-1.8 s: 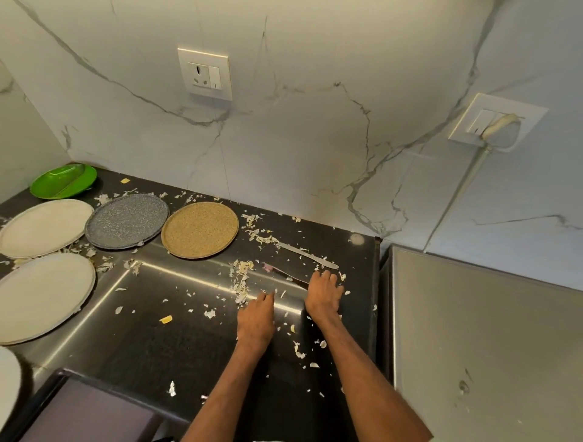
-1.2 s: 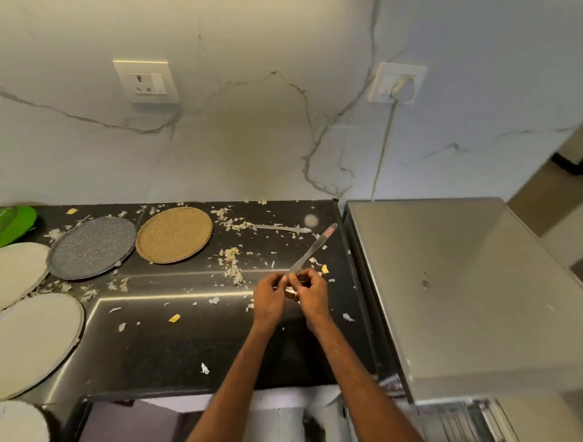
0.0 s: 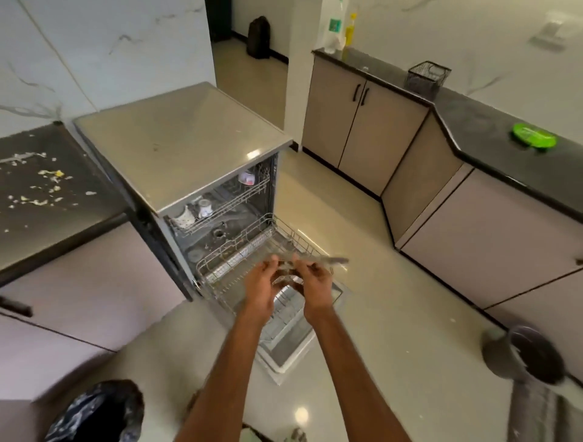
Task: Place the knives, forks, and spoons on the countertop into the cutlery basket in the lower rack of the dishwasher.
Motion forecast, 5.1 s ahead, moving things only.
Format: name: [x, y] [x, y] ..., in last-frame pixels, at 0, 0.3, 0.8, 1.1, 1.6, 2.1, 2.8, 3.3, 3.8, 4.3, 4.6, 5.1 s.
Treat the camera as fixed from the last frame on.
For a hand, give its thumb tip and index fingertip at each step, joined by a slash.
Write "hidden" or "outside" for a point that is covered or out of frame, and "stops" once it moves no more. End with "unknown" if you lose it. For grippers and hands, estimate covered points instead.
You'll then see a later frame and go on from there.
steel table knife: [314, 261] [328, 262] [358, 201] [314, 200] [328, 246] [305, 273] [296, 277] [294, 278] [294, 279] [292, 275] hidden hidden
left hand: [279, 261]/[287, 264] [291, 249]/[295, 249] [360, 212]/[363, 214] [314, 207]/[317, 210] [322, 250]/[324, 251] [295, 281]/[295, 280] [288, 285]/[288, 285] [286, 288]/[286, 286] [285, 289]/[284, 287] [284, 285]/[280, 281] [284, 283]/[280, 279] [290, 284]/[277, 276]
right hand: [295, 261]/[293, 264] [333, 262]/[326, 268] [354, 233]/[346, 233] [344, 234]/[341, 238] [336, 238]/[334, 238] [316, 266]/[314, 265] [307, 267]/[305, 267] [306, 267]/[304, 267] [306, 268]/[305, 267] [303, 266]/[301, 264] [302, 265]/[301, 262] [301, 269]/[295, 261]

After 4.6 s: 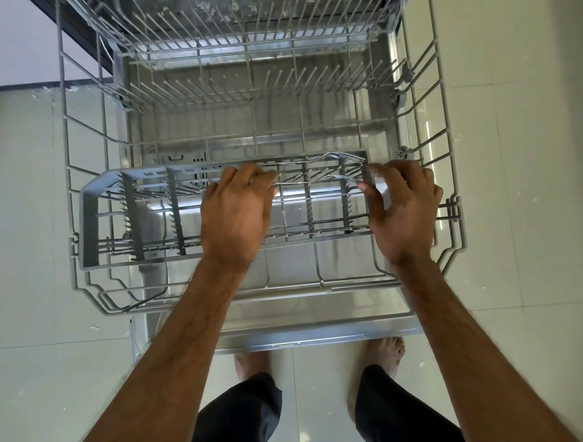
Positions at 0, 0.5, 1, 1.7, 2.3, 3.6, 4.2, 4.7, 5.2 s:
left hand: [269, 188]/[268, 169] [284, 202]/[267, 153] [249, 236]/[206, 162] unknown
right hand: [366, 178]/[371, 165] [349, 186]/[356, 150] [327, 179]/[363, 100] unknown

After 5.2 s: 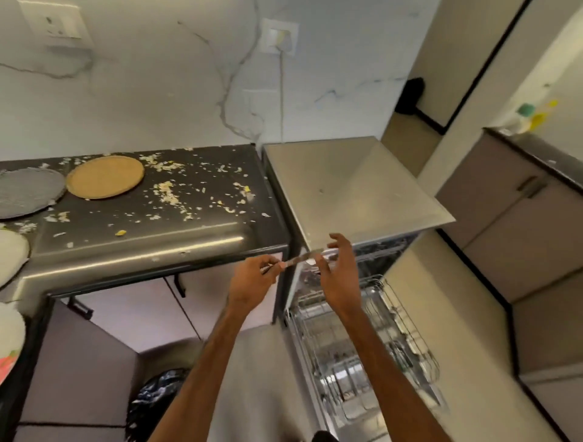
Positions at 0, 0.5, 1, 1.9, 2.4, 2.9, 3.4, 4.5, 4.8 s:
steel table knife: [294, 261] [452, 364] [505, 357] [433, 375] [396, 369] [393, 368] [393, 367] hidden hidden
left hand: [283, 263]/[284, 269] [444, 373]/[436, 342] [510, 402]/[516, 401] [416, 382]/[414, 384] [378, 378]/[378, 376] [376, 378]/[376, 376] [378, 376]/[377, 373] [390, 371]/[375, 353] [391, 371]/[376, 353]
right hand: [317, 255]/[326, 239] [452, 375]/[453, 370] [499, 377]/[486, 373] [449, 368]/[448, 365] [413, 363]/[411, 361] [410, 361]/[409, 360] [410, 361]/[407, 359] [398, 359]/[394, 341] [396, 359]/[393, 341]

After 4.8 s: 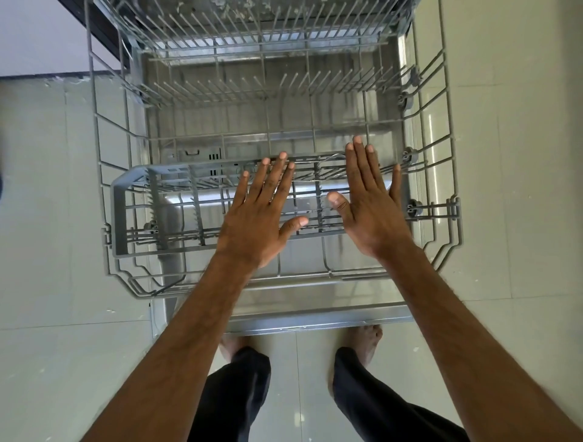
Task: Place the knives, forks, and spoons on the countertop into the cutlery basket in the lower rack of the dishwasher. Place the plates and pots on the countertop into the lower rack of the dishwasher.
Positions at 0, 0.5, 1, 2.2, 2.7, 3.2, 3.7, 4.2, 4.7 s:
left hand: [305, 215]/[288, 163] [292, 246]/[247, 181] unknown
right hand: [331, 191]/[353, 147] [332, 224]/[366, 156] unknown

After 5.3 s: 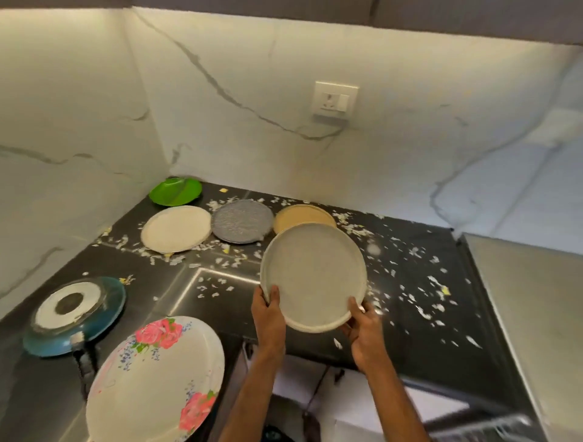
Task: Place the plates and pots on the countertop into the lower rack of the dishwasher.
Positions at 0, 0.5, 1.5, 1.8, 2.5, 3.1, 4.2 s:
round off-white plate: [313, 276] [505, 435] outside outside outside outside outside
left hand: [276, 286]/[276, 280] [442, 400]/[445, 397] outside outside outside outside outside
right hand: [348, 301]/[347, 295] outside outside outside outside outside outside

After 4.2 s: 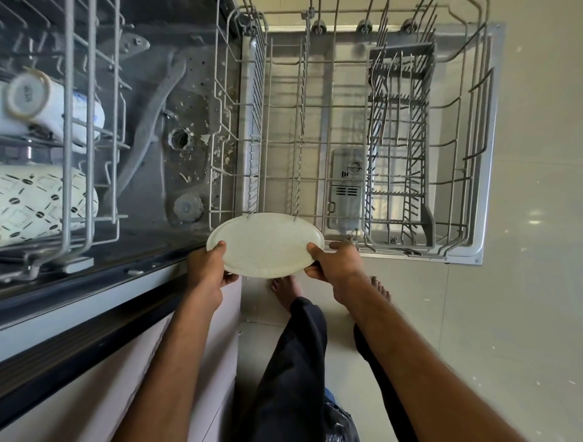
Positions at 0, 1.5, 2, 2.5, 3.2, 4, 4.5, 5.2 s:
round off-white plate: [265, 245] [270, 233] [268, 233] [262, 238] hidden hidden hidden hidden
left hand: [224, 241]/[225, 245] [217, 216]/[227, 233] [222, 240]/[226, 243] [214, 250]/[208, 253] unknown
right hand: [310, 246]/[319, 245] [317, 227]/[317, 239] [313, 245]/[312, 247] [323, 232]/[318, 240] unknown

